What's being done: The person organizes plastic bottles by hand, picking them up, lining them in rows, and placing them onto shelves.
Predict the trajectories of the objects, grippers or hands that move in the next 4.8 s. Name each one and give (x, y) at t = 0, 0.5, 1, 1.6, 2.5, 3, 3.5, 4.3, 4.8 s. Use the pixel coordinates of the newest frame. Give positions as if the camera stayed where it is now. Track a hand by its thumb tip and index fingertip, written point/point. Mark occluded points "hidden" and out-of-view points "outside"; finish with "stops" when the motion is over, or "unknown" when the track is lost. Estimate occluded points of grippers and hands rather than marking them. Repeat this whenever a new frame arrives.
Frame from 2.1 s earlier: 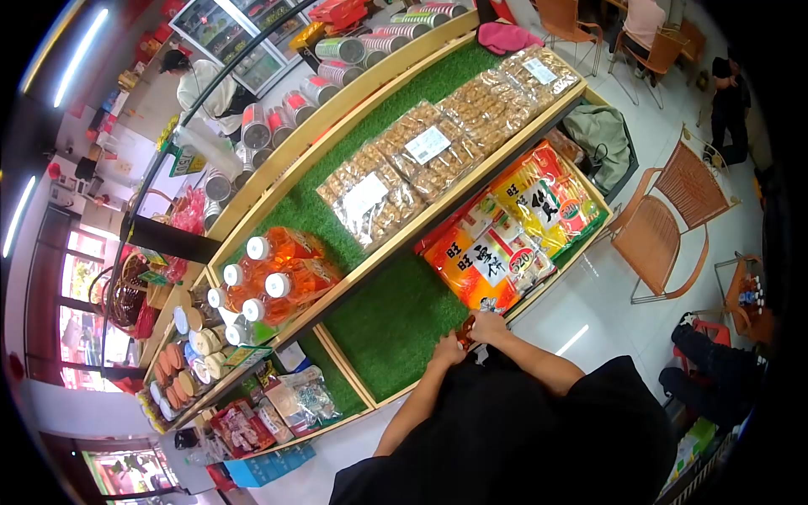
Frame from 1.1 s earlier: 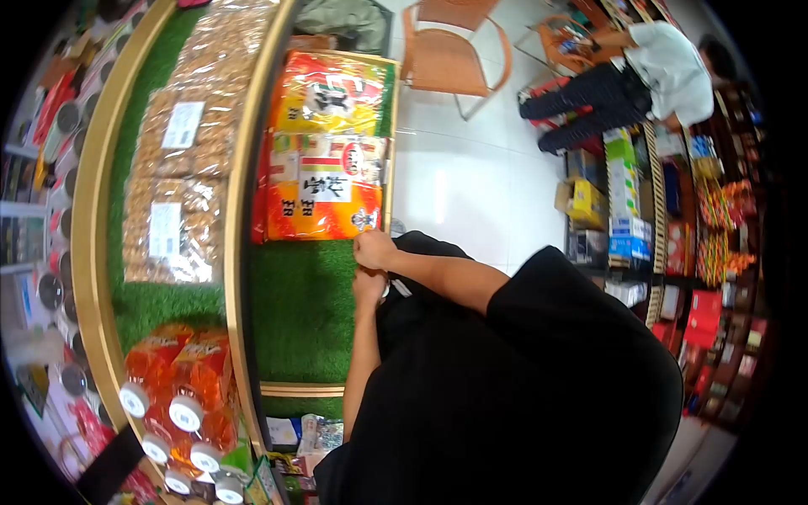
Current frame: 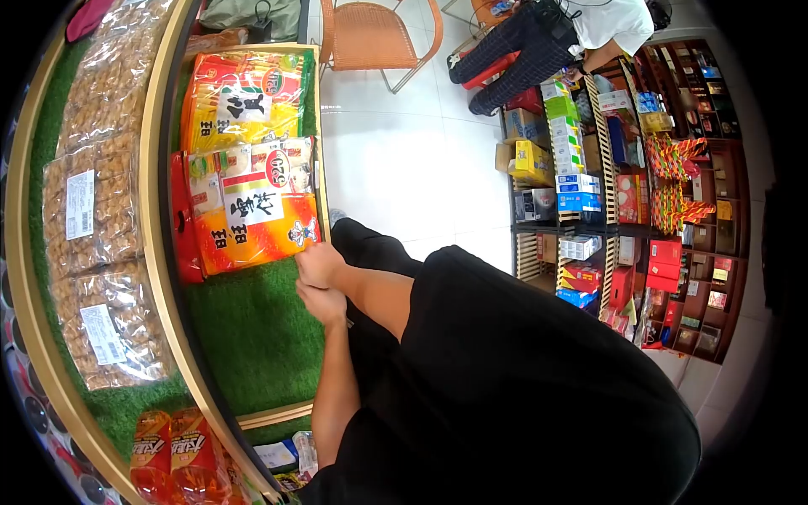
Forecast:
orange drink bottle with white cap: hidden hidden hidden (314, 286) (310, 291) (313, 302) (324, 304) stops
left hand: (327, 275)/(307, 276) (327, 280)/(310, 280) (336, 280)/(314, 277) (323, 276)/(313, 273) (315, 272)/(310, 268) (309, 281)/(310, 279) (302, 303)/(301, 298) (243, 449)/(214, 421) (224, 426)/(170, 423)
right hand: (303, 271)/(309, 268) (306, 276)/(309, 271) (308, 273)/(311, 270) (320, 257)/(315, 261) (323, 244)/(317, 249) (308, 259)/(307, 259) (295, 255)/(297, 251) (198, 341)/(193, 350) (132, 504)/(118, 491)

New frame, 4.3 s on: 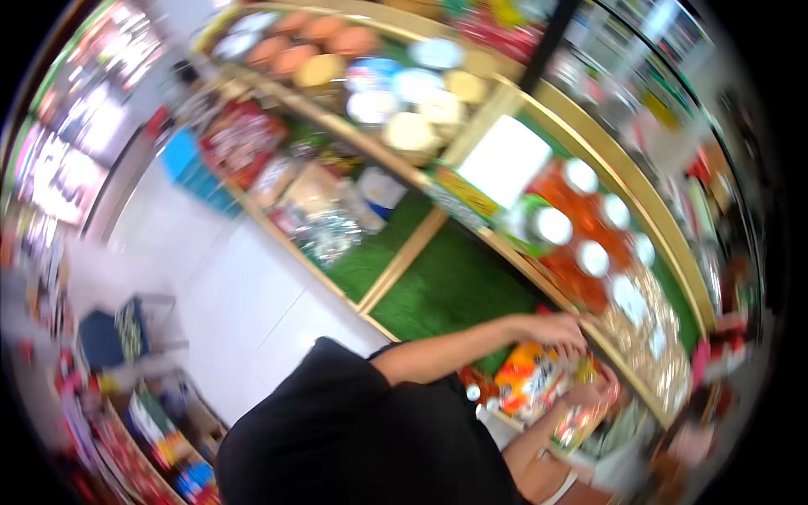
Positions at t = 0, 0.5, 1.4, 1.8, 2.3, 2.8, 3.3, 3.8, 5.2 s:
orange drink bottle with white cap: (615, 256) (615, 256) (606, 334) (576, 365) (484, 355) (441, 362) (448, 365) (437, 362) (455, 375)
left hand: (583, 346)/(592, 343) (592, 351)/(605, 306) (590, 357)/(592, 360) (549, 332)/(560, 371) (493, 338)/(500, 354) (453, 349)/(455, 363) (463, 356)/(460, 366) (458, 354)/(456, 368) (461, 374)/(458, 365)
right hand: (603, 372)/(606, 369) (653, 247)/(649, 230) (609, 355)/(627, 349) (563, 388)/(581, 392) (489, 368)/(502, 360) (448, 375)/(457, 368) (454, 378)/(462, 370) (458, 385)/(471, 373) (458, 390)/(474, 371)

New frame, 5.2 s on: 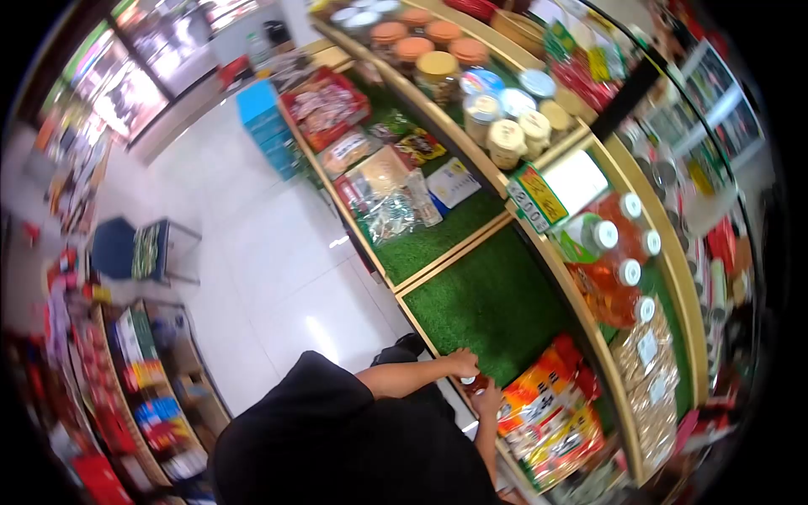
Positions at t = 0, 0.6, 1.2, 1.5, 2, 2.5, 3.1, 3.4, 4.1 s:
left hand: (476, 375)/(475, 367) (465, 388)/(478, 368) (462, 387)/(479, 366) (465, 389)/(479, 363) (466, 382)/(473, 358) (468, 387)/(468, 370) (482, 378)/(479, 367) (482, 375)/(476, 367) (481, 369)/(476, 364)

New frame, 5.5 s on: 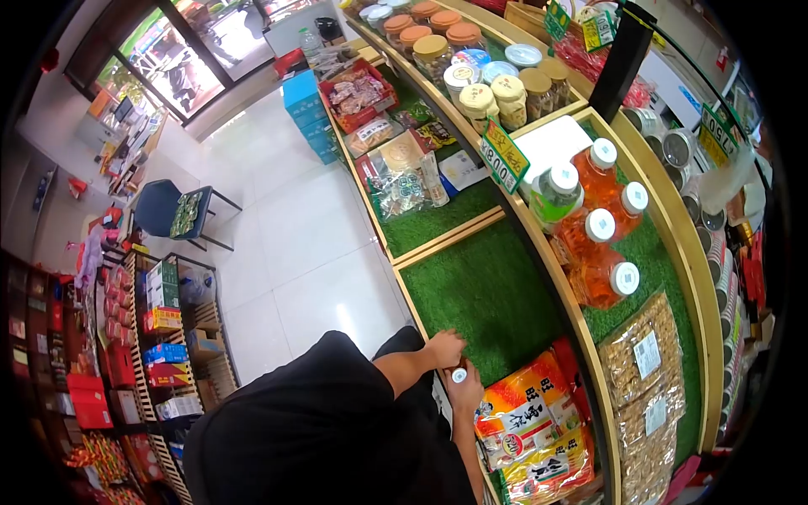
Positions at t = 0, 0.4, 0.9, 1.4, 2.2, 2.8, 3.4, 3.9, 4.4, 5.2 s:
orange drink bottle with white cap: (452, 353) (452, 352) (453, 352) (453, 352) (456, 352) (455, 351) (452, 344) (448, 342) (437, 339) (449, 351)
left hand: (459, 354)/(457, 350) (459, 356)/(458, 350) (458, 357)/(460, 350) (458, 357)/(460, 350) (457, 358)/(458, 351) (459, 354)/(457, 351) (458, 350)/(456, 349) (453, 354)/(451, 351) (443, 344)/(443, 340) (456, 367)/(456, 360)
right hand: (449, 371)/(469, 361) (450, 371)/(468, 362) (449, 373)/(468, 362) (448, 372)/(468, 362) (452, 373)/(470, 369) (451, 373)/(465, 372) (451, 373)/(463, 372) (450, 371)/(464, 368) (440, 365)/(455, 363) (450, 381)/(464, 377)

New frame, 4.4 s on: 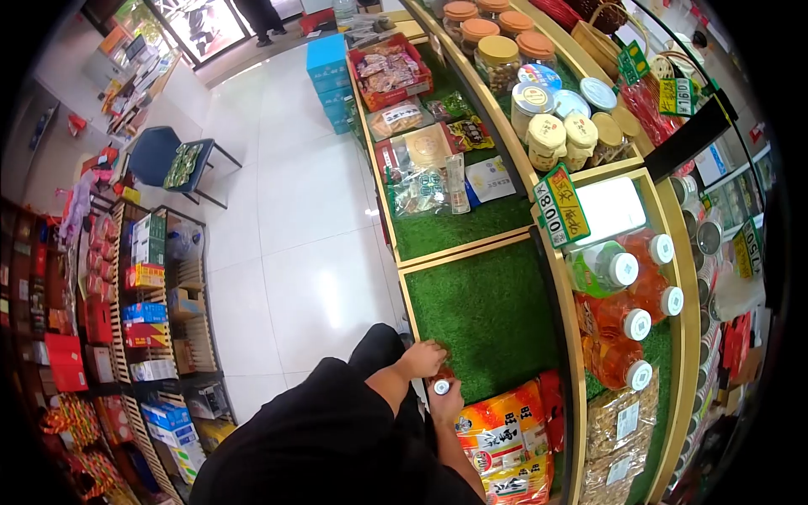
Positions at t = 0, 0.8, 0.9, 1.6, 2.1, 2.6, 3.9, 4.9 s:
orange drink bottle with white cap: (434, 357) (443, 370) (445, 374) (445, 371) (448, 372) (444, 372) (448, 369) (441, 370)
orange drink bottle with white cap: (443, 383) (449, 397) stops
left hand: (439, 364)/(440, 360) (447, 387)/(449, 379) (452, 384)/(451, 376) (453, 381)/(453, 367) (453, 382)/(456, 368) (449, 384)/(452, 373) stops
right hand: (433, 384)/(448, 384) (440, 400)/(454, 398) (440, 399)/(455, 399) (442, 397)/(455, 396) stops

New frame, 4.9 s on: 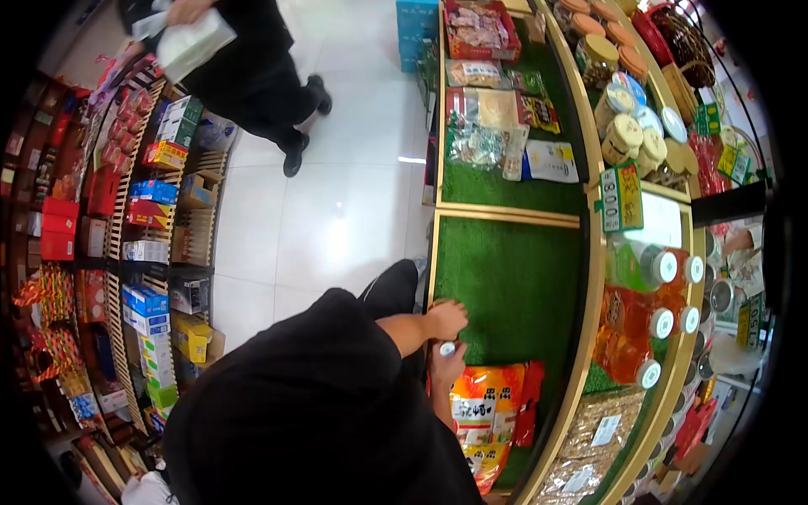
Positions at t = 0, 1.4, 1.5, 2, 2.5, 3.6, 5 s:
orange drink bottle with white cap: (626, 360) (626, 360) (626, 360) (626, 360) (626, 360) (445, 276) (510, 293)
left hand: (454, 333)/(455, 325) (465, 326)/(462, 321) (463, 324)/(460, 319) (467, 327)/(465, 323) (565, 351)/(565, 357) (455, 259)/(444, 278) (577, 355)/(580, 361)
right hand: (443, 341)/(456, 344) (444, 345)/(461, 350) (443, 346)/(460, 351) (441, 345)/(458, 350) (642, 371)/(664, 406) (434, 272)/(447, 278) (701, 309)/(708, 321)

